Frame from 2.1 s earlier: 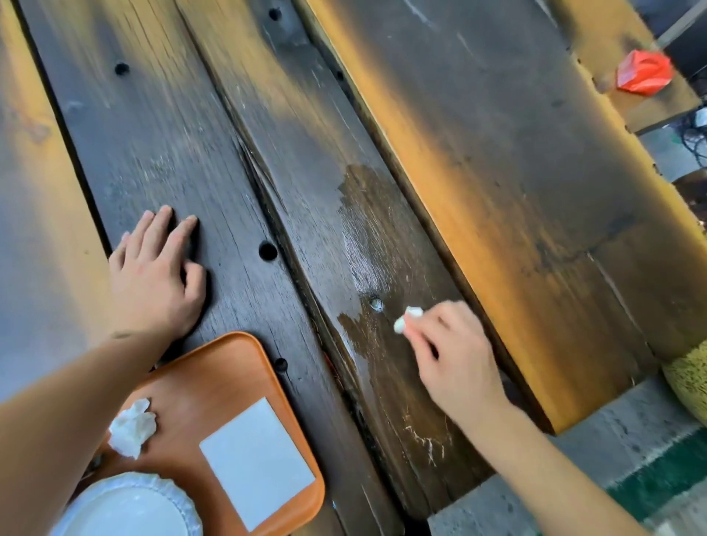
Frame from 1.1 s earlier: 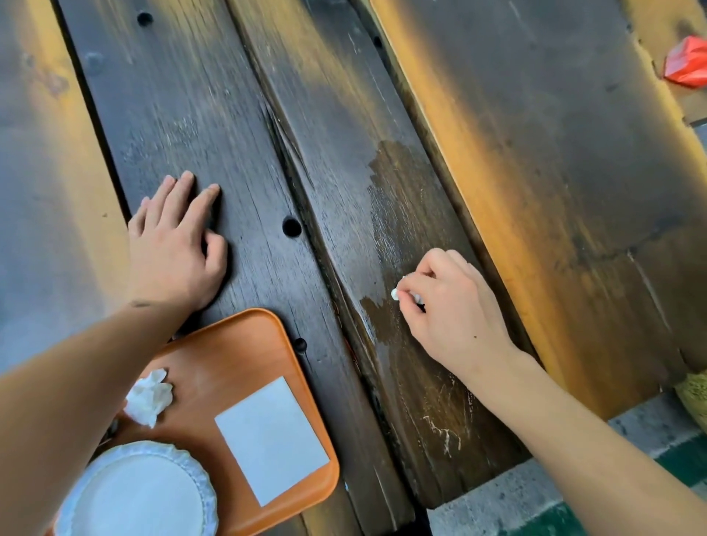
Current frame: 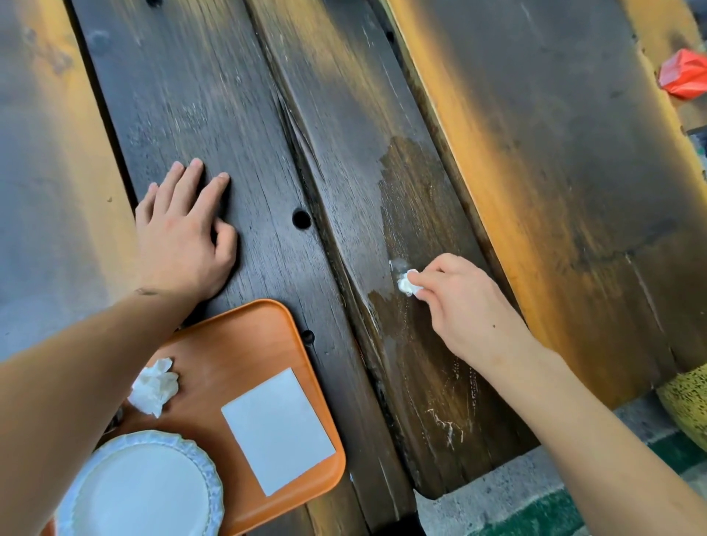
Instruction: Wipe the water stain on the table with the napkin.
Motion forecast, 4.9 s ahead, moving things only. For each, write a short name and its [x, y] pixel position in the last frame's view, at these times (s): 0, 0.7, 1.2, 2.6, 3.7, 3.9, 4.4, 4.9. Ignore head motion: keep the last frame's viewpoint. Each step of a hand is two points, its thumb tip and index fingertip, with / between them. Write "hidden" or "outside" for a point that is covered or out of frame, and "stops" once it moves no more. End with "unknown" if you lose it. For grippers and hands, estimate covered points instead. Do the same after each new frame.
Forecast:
small wadded white napkin: [409, 284] [404, 285] [406, 285] [395, 217] [403, 196] [381, 236] [414, 300] [388, 228]
right hand: [423, 287]/[413, 280] [408, 277]/[406, 278] [417, 285]/[412, 290] [402, 225]/[391, 212] [405, 197]/[400, 192] [382, 237]/[377, 234] [419, 306]/[400, 291] [396, 237]/[398, 230]

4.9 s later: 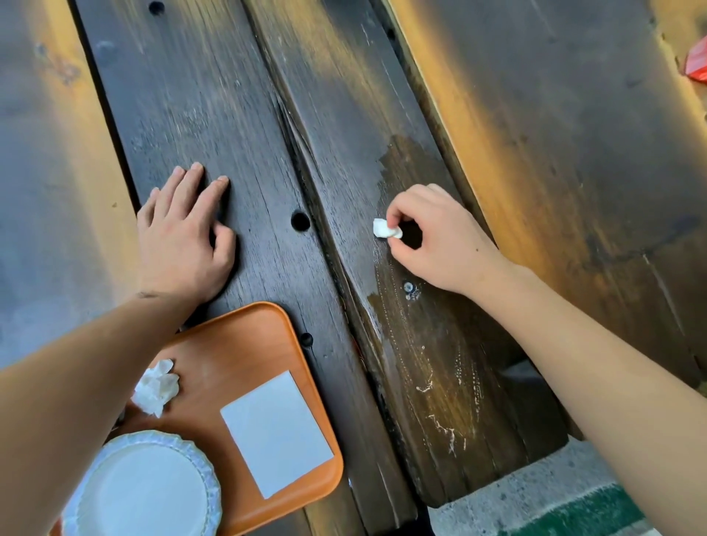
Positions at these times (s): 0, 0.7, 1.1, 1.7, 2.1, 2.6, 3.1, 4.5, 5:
small wadded white napkin: [386, 229] [386, 342] [407, 247] [444, 434] [403, 334] [462, 406] [458, 355] [450, 316] [436, 422]
right hand: [394, 238]/[395, 231] [393, 358]/[385, 350] [408, 256]/[398, 234] [465, 452]/[442, 442] [414, 340]/[407, 332] [474, 412]/[464, 399] [472, 360]/[463, 352] [459, 320]/[449, 310] [458, 430]/[437, 422]

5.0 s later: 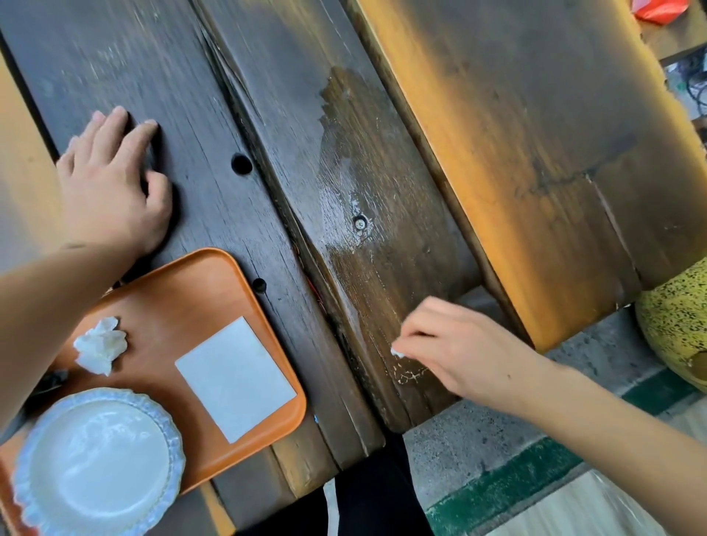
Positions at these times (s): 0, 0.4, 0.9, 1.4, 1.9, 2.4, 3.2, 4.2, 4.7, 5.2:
small wadded white napkin: [397, 351] [364, 316] [416, 385] [441, 357] [451, 316] [391, 363] [432, 410] [390, 369] [392, 169] [401, 370]
right hand: [417, 356]/[397, 351] [381, 319]/[370, 312] [449, 384]/[422, 388] [436, 366]/[436, 355] [454, 313]/[449, 299] [392, 364]/[382, 345] [428, 411]/[427, 409] [396, 377]/[390, 368] [396, 172]/[388, 164] [426, 378]/[396, 369]

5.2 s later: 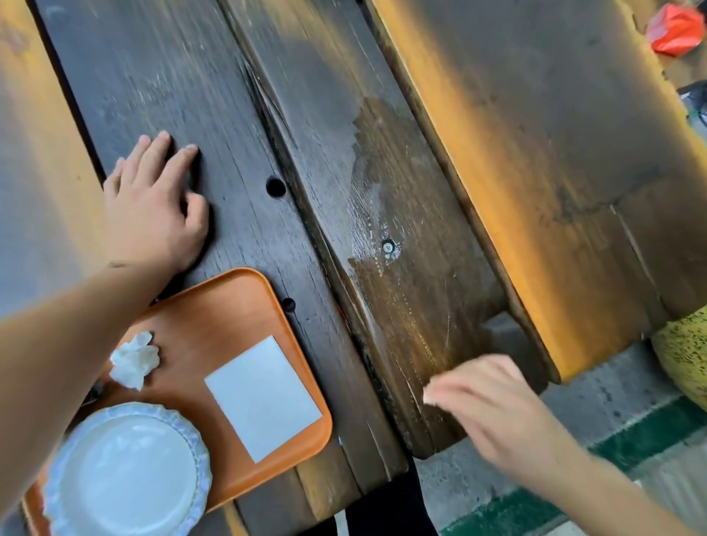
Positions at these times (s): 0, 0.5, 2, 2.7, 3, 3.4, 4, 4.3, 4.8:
small wadded white napkin: [428, 396] hidden [395, 232] [407, 291] [397, 197] [398, 259] [254, 302] [240, 311] [242, 310]
left hand: [187, 194]/[184, 148] [187, 196]/[184, 147] [189, 195]/[183, 147] [189, 194]/[184, 149] [187, 194]/[183, 147] [188, 196]/[183, 148] [191, 195]/[186, 149] [190, 195]/[188, 151] outside
right hand: [452, 404]/[423, 395] [425, 382]/[401, 379] [394, 233]/[388, 222] [413, 290]/[400, 285] [396, 199]/[395, 194] [393, 254]/[395, 253] [244, 300]/[242, 297] [230, 315]/[228, 310] [302, 353]/[317, 316]

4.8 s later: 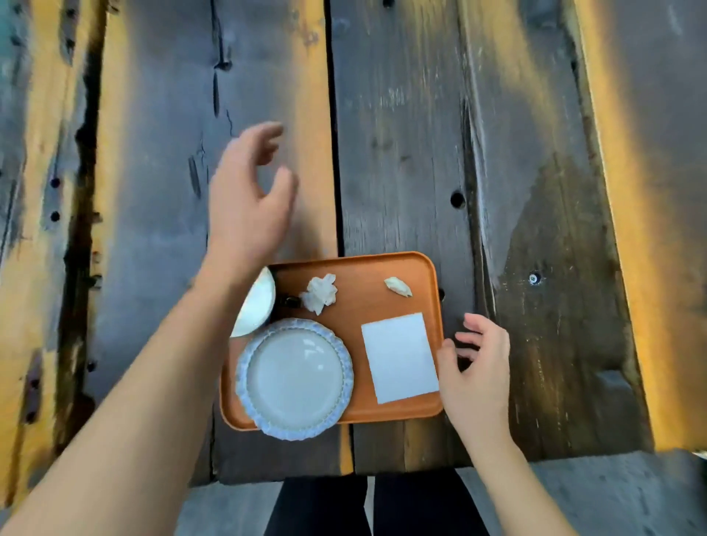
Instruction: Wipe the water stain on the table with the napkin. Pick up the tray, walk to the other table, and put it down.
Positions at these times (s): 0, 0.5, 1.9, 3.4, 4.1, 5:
small wadded white napkin: [398, 286] [398, 286] [412, 275] hidden outside outside
orange tray with dishes: [334, 343] [329, 344] [328, 433] outside outside outside
left hand: [278, 171]/[281, 134] [194, 350]/[193, 336] outside/[67, 483] unknown
right hand: [443, 339]/[465, 314] [423, 349]/[452, 324] [551, 464]/[534, 354] unknown

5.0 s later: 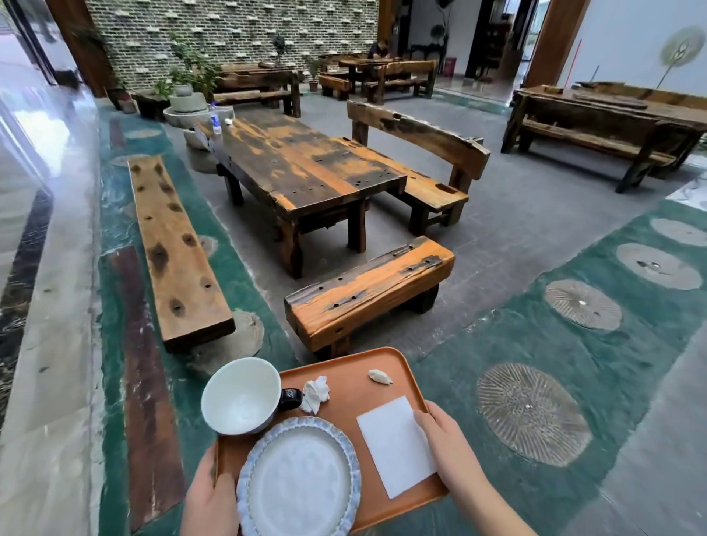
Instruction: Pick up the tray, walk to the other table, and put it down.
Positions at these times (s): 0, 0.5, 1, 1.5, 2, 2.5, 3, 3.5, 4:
small wadded white napkin: [380, 377] [345, 250] [282, 179] [258, 160] [242, 135] [230, 113] [241, 101] [264, 109] [265, 127]
orange tray with dishes: [331, 448] [314, 288] [256, 203] [240, 178] [228, 149] [215, 125] [228, 111] [249, 114] [252, 129]
right hand: [416, 406]/[403, 407] [362, 269]/[357, 268] [293, 196]/[294, 197] [268, 172]/[268, 173] [252, 146]/[253, 148] [236, 121]/[236, 123] [246, 110]/[246, 111] [262, 115]/[267, 118] [256, 132]/[262, 136]

